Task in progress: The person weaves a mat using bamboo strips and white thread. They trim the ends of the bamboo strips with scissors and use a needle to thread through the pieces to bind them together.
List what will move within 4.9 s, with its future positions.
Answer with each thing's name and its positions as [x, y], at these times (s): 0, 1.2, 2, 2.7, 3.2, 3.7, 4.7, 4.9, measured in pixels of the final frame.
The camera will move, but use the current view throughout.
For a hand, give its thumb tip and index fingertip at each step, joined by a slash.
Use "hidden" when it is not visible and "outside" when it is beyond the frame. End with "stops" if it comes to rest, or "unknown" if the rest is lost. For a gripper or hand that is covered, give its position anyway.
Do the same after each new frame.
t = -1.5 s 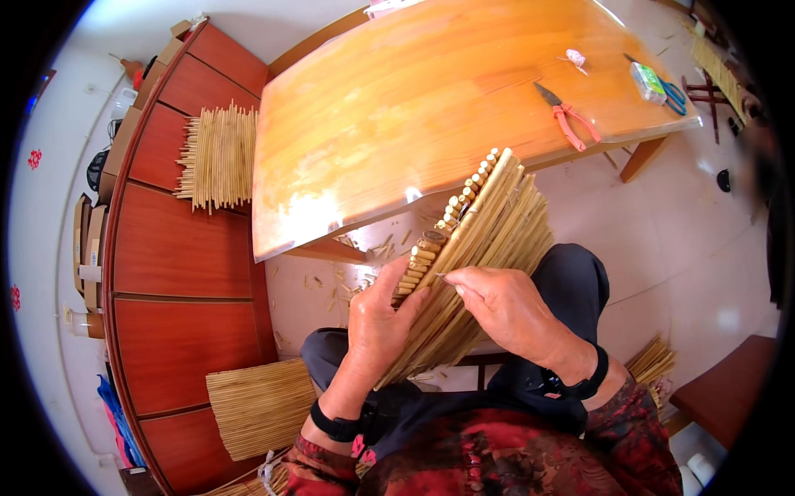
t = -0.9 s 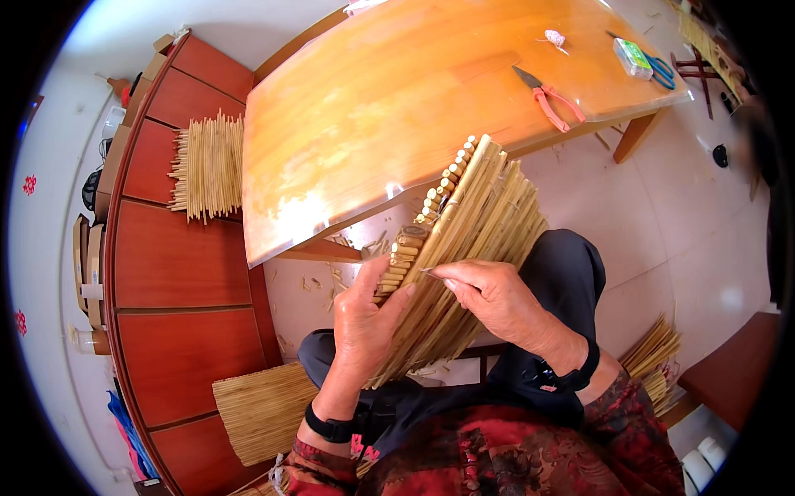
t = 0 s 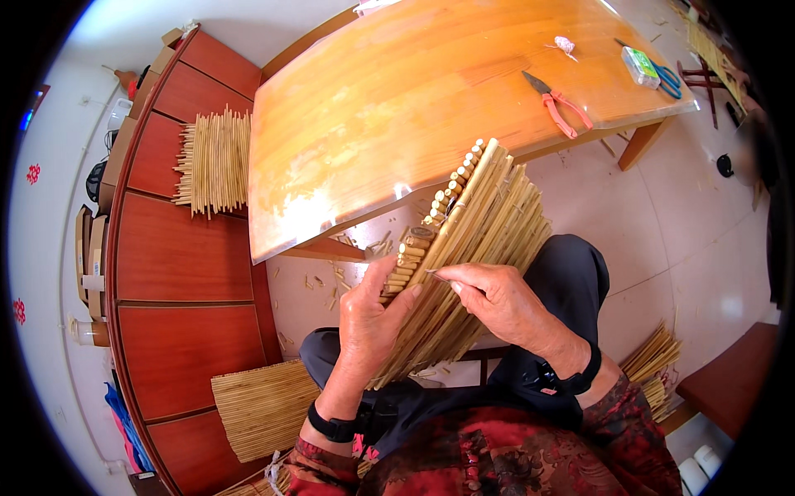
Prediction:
large bamboo strip mat with white stitches: [462, 250] [510, 343] [513, 331] [511, 324] [509, 312] [454, 254] [456, 248] [462, 249]
left hand: [413, 291]/[399, 261] [495, 427]/[503, 404] [496, 416]/[510, 390] [486, 405]/[504, 385] [481, 391]/[490, 361] [405, 310]/[392, 271] [409, 304]/[394, 263] [416, 313]/[400, 272]
right hand: [459, 287]/[443, 272] [563, 407]/[555, 386] [547, 398]/[543, 386] [533, 390]/[527, 379] [523, 374]/[522, 362] [444, 289]/[437, 279] [446, 284]/[439, 278] [453, 289]/[450, 283]

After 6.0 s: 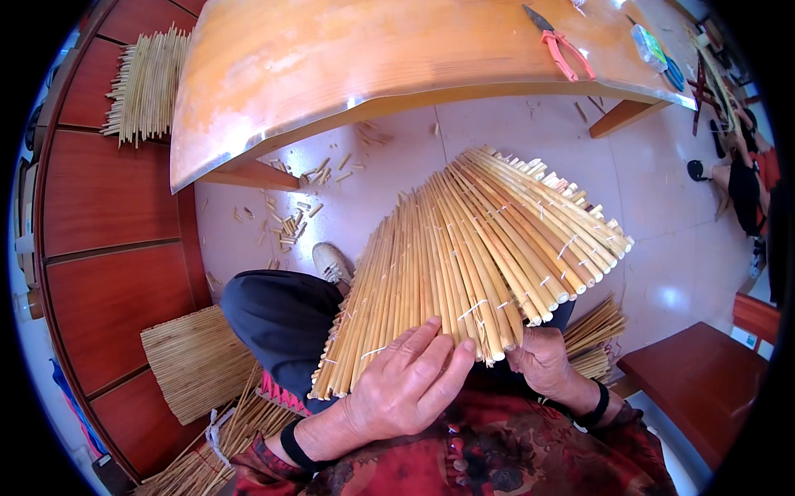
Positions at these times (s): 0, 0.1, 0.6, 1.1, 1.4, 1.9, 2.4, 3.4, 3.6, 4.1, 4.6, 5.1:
large bamboo strip mat with white stitches: [457, 260] [457, 260] [458, 253] [460, 253] [459, 251] [455, 252] [455, 236] [446, 225] [446, 226] [445, 227] [439, 230] [425, 229]
left hand: [449, 375]/[468, 344] [449, 377]/[470, 346] [444, 377]/[465, 345] [442, 377]/[464, 345] [445, 365]/[457, 345] [442, 365]/[456, 343] [441, 355]/[459, 322] [435, 316]/[452, 292] [435, 314]/[452, 290] [436, 314]/[458, 288] [434, 317]/[454, 289] [413, 299]/[432, 274]
right hand: [500, 351]/[490, 339] [501, 350]/[491, 345] [495, 343]/[489, 345] [490, 340]/[484, 340] [489, 338]/[484, 335] [485, 336]/[480, 325] [483, 319]/[481, 325] [473, 292]/[475, 306] [473, 287]/[475, 302] [476, 289]/[473, 301] [471, 287]/[464, 301] [494, 281]/[480, 272]

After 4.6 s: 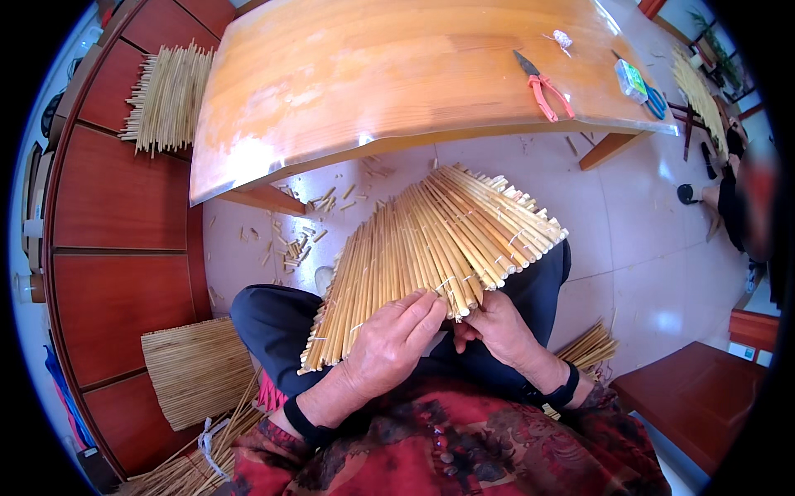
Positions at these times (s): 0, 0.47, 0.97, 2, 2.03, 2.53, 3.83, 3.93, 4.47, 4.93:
large bamboo strip mat with white stitches: [429, 250] [417, 247] [454, 291] [305, 157] [309, 145] [341, 107] [325, 119] stops
red-handled pliers: [540, 84] [540, 84] [540, 84] [540, 84] [540, 84] [540, 84] [549, 93] [551, 98] [445, 274] [412, 277]
white thread: hidden [445, 310] [418, 394] [418, 394] [418, 394] hidden hidden hidden hidden hidden
left hand: [424, 327]/[441, 301] [407, 311]/[422, 288] [381, 419]/[399, 409] unknown
right hand: [458, 303]/[452, 316] [478, 298]/[467, 291] [627, 238]/[580, 216] [713, 135]/[648, 55] [684, 130]/[614, 59] [524, 184]/[505, 184] [558, 95]/[558, 100] [561, 102]/[558, 110] [474, 268]/[473, 256] [445, 274]/[445, 262]

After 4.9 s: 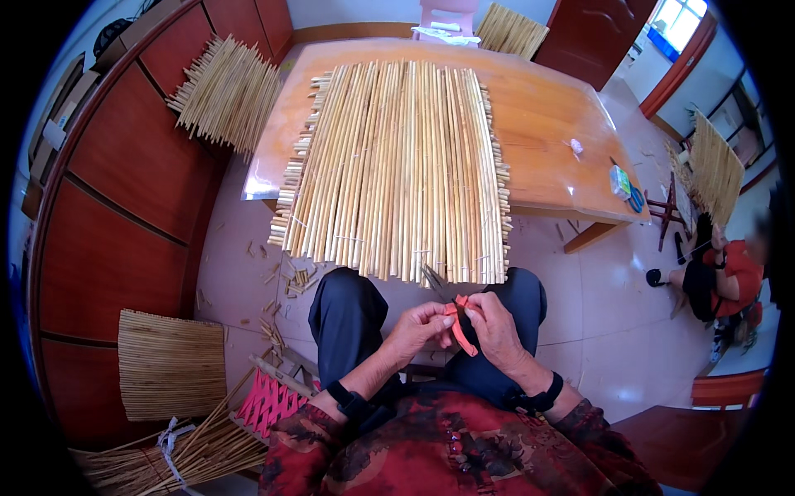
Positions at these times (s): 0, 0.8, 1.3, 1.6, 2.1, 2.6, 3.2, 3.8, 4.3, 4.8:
red-handled pliers: [452, 308] [446, 295] [449, 290] [450, 290] [461, 291] [489, 283] [567, 196] [560, 185] stops
metal needle: hidden hidden hidden hidden [428, 257] [456, 249] hidden hidden hidden [454, 263]
left hand: [448, 319]/[456, 316] [448, 309]/[457, 304] [412, 281]/[423, 286] [422, 275]/[429, 278] [428, 275]/[432, 271] [434, 276]/[439, 269] [400, 289]/[410, 284] [419, 292]/[428, 285] [419, 281]/[421, 277] [435, 272]/[439, 258]
right hand: [471, 312]/[472, 302] [450, 328]/[466, 291] [461, 312]/[469, 290] [460, 310]/[469, 289] [471, 306]/[478, 287] [498, 300]/[504, 284] [560, 211]/[572, 204] [497, 225]/[497, 209] [444, 255]/[449, 252] [458, 263]/[462, 266]

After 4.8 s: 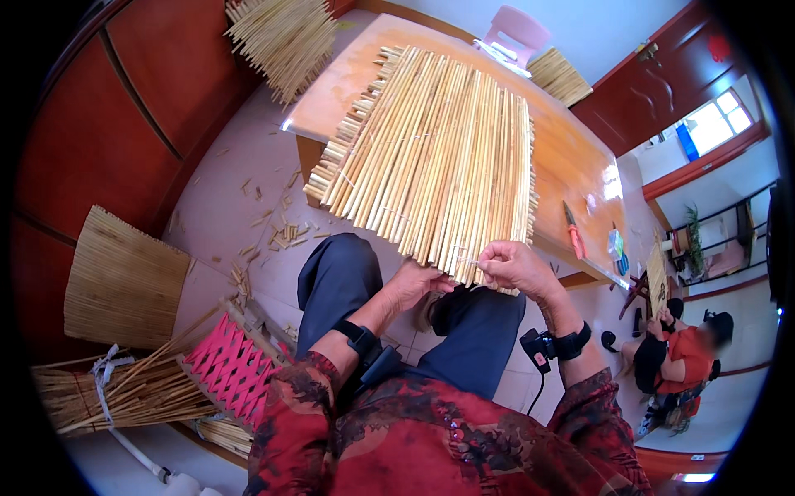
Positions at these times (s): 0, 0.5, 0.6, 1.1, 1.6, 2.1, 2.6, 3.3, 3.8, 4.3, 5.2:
large bamboo strip mat with white stitches: [435, 159] [436, 156] [434, 157] [435, 159] [439, 157] [440, 156] [441, 153] [452, 159] [454, 158] [446, 157] [440, 160]
metal needle: [477, 264] [485, 301] [484, 293] [510, 234] [497, 247] [489, 250] [518, 260] [593, 331] [633, 289] [639, 204] [456, 264]
white thread: [466, 258] [467, 270] [469, 264] [483, 245] [470, 249] [475, 256] [490, 261] [523, 299] [548, 274] [562, 228] [496, 240]
left hand: [447, 268]/[451, 256] [437, 266]/[439, 263] [437, 263]/[439, 259] [441, 281]/[446, 272] [458, 271]/[454, 255] [454, 265]/[454, 264] [451, 265]/[446, 252] [443, 266]/[440, 250] [436, 268]/[438, 259] [440, 270]/[442, 259] [444, 282]/[445, 268]
right hand: [481, 266]/[482, 269] [489, 282]/[485, 288] [492, 270]/[487, 278] [520, 231]/[508, 235] [506, 227]/[494, 239] [497, 243]/[485, 255] [536, 260]/[522, 260] [598, 332]/[591, 334] [640, 288]/[638, 289] [654, 208]/[659, 200] [470, 273]/[462, 266]

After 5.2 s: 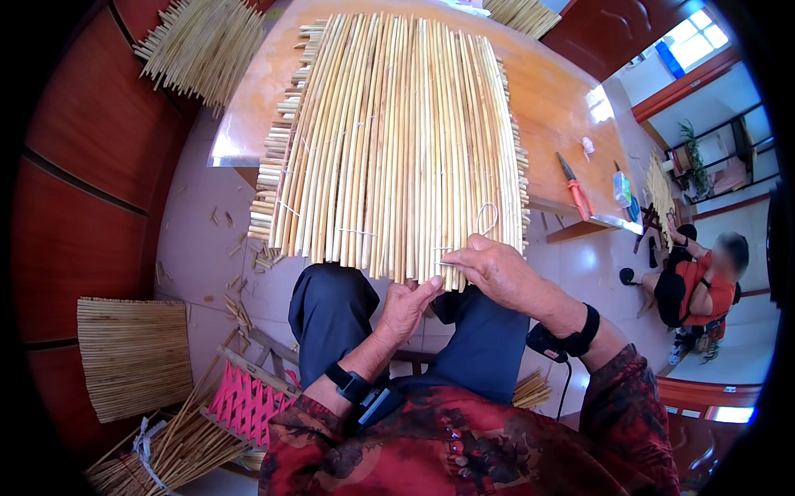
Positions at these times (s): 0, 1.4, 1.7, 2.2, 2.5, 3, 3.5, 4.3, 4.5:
left hand: [435, 281]/[434, 262] [438, 280]/[442, 273] [440, 279]/[445, 273] [434, 277]/[440, 279] [432, 277]/[433, 266] stops
right hand: [462, 270]/[450, 262] [461, 264]/[453, 262] [455, 269]/[454, 264] [460, 265]/[461, 260] [468, 265]/[465, 259] [472, 270]/[468, 262] [467, 271]/[470, 265] [462, 270]/[464, 264] [458, 268]/[461, 263]

